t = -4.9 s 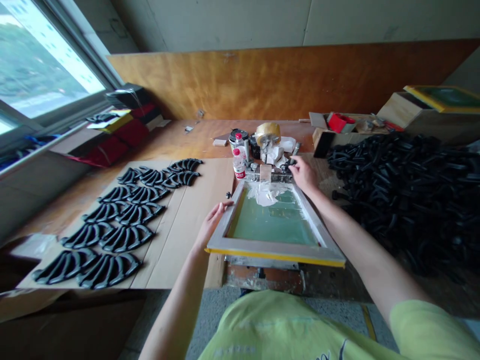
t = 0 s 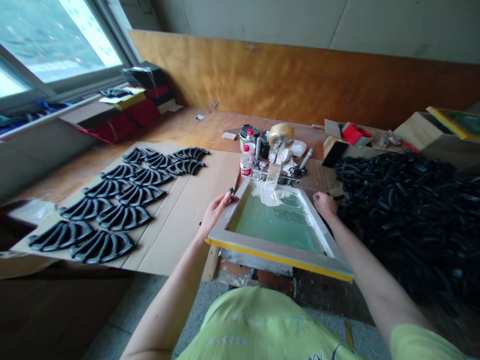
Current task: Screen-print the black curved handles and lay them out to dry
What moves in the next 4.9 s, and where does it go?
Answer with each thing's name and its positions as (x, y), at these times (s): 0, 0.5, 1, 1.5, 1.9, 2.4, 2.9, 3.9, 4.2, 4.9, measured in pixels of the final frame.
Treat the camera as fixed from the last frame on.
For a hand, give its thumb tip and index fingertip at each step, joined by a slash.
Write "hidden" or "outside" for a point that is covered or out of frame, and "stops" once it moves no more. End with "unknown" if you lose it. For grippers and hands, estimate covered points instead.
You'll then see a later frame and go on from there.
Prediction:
screen-printing frame with green mesh: (276, 224) (266, 233) (267, 233) (267, 232) (280, 199) (272, 177) (272, 177) (272, 224) (266, 232) (266, 231)
small wooden squeegee: (273, 175) (270, 191) (270, 211) (269, 190) (278, 169) (278, 169) (278, 169) (278, 169) (270, 183) (268, 214)
black curved handle: hidden hidden hidden hidden hidden (246, 232) (201, 229) (200, 233) stops
left hand: (231, 196)/(237, 203) (237, 224)/(235, 216) (238, 225)/(235, 217) (237, 223)/(234, 214) (230, 181)/(238, 179) (241, 225)/(246, 233) (200, 231)/(200, 244) (227, 201)/(236, 203) (237, 227)/(233, 217) (237, 227)/(235, 220)
right hand: (312, 190)/(309, 190) (271, 192)/(272, 189) (272, 214)/(271, 216) (269, 197)/(267, 188) (310, 185)/(309, 184) (267, 236)/(262, 233) (338, 229)/(329, 229) (306, 199)/(302, 196) (271, 189)/(268, 180) (271, 214)/(268, 215)

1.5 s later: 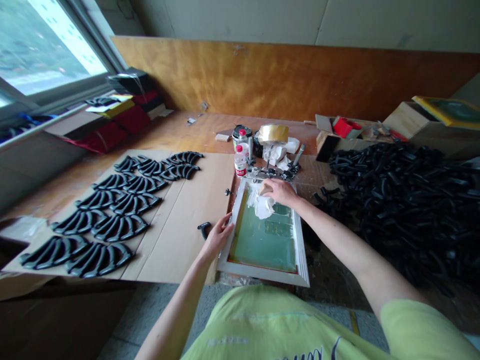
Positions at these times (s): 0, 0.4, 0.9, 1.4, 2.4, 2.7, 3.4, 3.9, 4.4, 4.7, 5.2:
screen-printing frame with green mesh: (265, 231) (276, 196) (266, 175) (266, 175) (270, 222) (265, 231) (265, 230) (272, 217) (275, 178) stops
small wooden squeegee: (263, 189) (271, 167) (271, 167) (271, 167) (271, 167) (265, 182) (263, 213) (272, 166) stops
black curved handle: hidden hidden (244, 232) (200, 232) (198, 236) stops
black curved handle: hidden hidden hidden (334, 217) hidden hidden hidden hidden (257, 215) (191, 240) (190, 241)
left hand: (234, 223)/(232, 215) (223, 182)/(232, 180) (239, 226)/(244, 233) (199, 235)/(200, 247) (222, 203)/(232, 204) (235, 228)/(230, 218) (235, 228)/(233, 221) (220, 198)/(231, 196) (250, 220)/(256, 225) (196, 243)/(206, 248) (194, 240)/(195, 254)
right hand: (265, 196)/(263, 187) (305, 181)/(304, 179) (265, 235)/(260, 232) (335, 222)/(327, 223) (302, 195)/(298, 192) (267, 188)/(263, 178) (268, 212)/(265, 214) (296, 170)/(298, 161) (262, 226)/(260, 223) (316, 223)/(304, 220) (314, 231)/(308, 227)

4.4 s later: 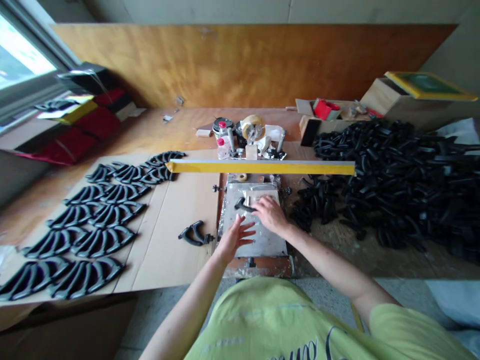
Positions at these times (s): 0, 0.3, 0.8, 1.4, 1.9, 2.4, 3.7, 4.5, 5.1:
screen-printing frame with green mesh: (259, 166) (259, 166) (259, 166) (263, 167) (257, 220) (256, 219) (265, 169) (265, 169) (261, 205)
small wooden squeegee: (251, 153) (251, 153) (251, 153) (251, 153) (251, 153) (250, 202) (250, 158) stops
black curved handle: (246, 207) (182, 242) stops
black curved handle: hidden hidden (299, 212) (258, 202) hidden hidden (256, 199) (178, 254) (165, 257)
left hand: (239, 213)/(246, 217) (189, 244)/(199, 247) (187, 241)/(189, 255) (200, 166)/(212, 171) (223, 219)/(219, 210) (224, 221)/(223, 215) (231, 199)/(239, 202) (184, 248)/(184, 260) (199, 193)/(218, 195)
right hand: (253, 216)/(250, 214) (304, 206)/(293, 205) (304, 214)/(298, 211) (260, 205)/(254, 201) (269, 176)/(267, 162) (260, 202)/(259, 207) (261, 206)/(261, 203) (281, 202)/(279, 197) (286, 184)/(280, 181)

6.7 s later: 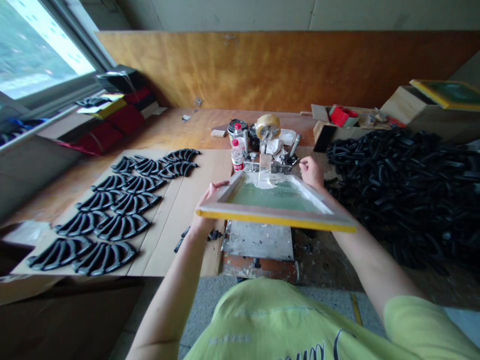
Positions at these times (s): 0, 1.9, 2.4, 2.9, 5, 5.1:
screen-printing frame with green mesh: (270, 198) (275, 176) stops
white tissue: hidden (282, 163) (298, 163) (322, 163) (277, 217) (274, 215)
clear plastic bottle with red cap: (237, 156) (237, 156) (237, 156) (237, 156) (208, 171) (211, 206)
right hand: (296, 168)/(296, 163) (280, 165)/(278, 163) unknown

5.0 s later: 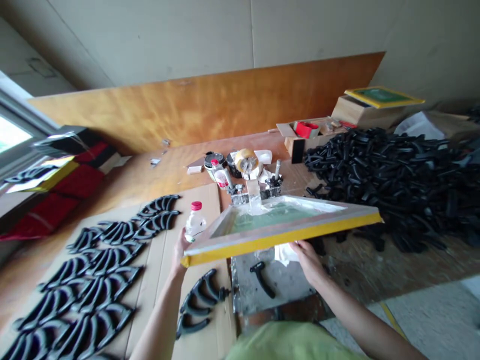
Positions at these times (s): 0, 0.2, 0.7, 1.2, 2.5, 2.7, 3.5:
white tissue: (286, 253) (281, 252) (286, 267) (286, 262) hidden (284, 252) (265, 266)
clear plastic bottle with red cap: (195, 224) (209, 266) (262, 268) (261, 268) (223, 187) stops
left hand: (204, 236)/(196, 231) (215, 275)/(208, 261) (252, 286)/(251, 267) (250, 289)/(248, 268) unknown
right hand: (288, 242)/(287, 248) (283, 245)/(281, 253) (289, 257)/(282, 264) (291, 252)/(283, 256) (295, 255)/(292, 254) (288, 255)/(279, 250) (269, 275)/(255, 275)

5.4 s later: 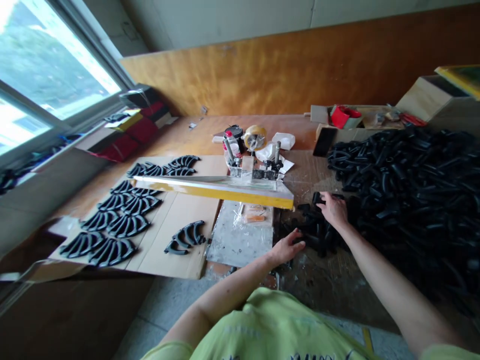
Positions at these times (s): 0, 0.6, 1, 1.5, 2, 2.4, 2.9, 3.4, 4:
screen-printing frame with green mesh: (221, 188) (221, 188) (218, 207) (234, 232) (232, 229) (230, 231) (208, 199) (209, 189) (209, 189)
small wooden squeegee: (247, 165) (247, 165) (247, 165) (244, 188) (239, 213) (237, 212) (241, 166) stops
black curved handle: (324, 199) (239, 213) hidden hidden hidden hidden (226, 212) (208, 238) (161, 258)
right hand: (318, 204)/(316, 195) (248, 214)/(245, 209) unknown

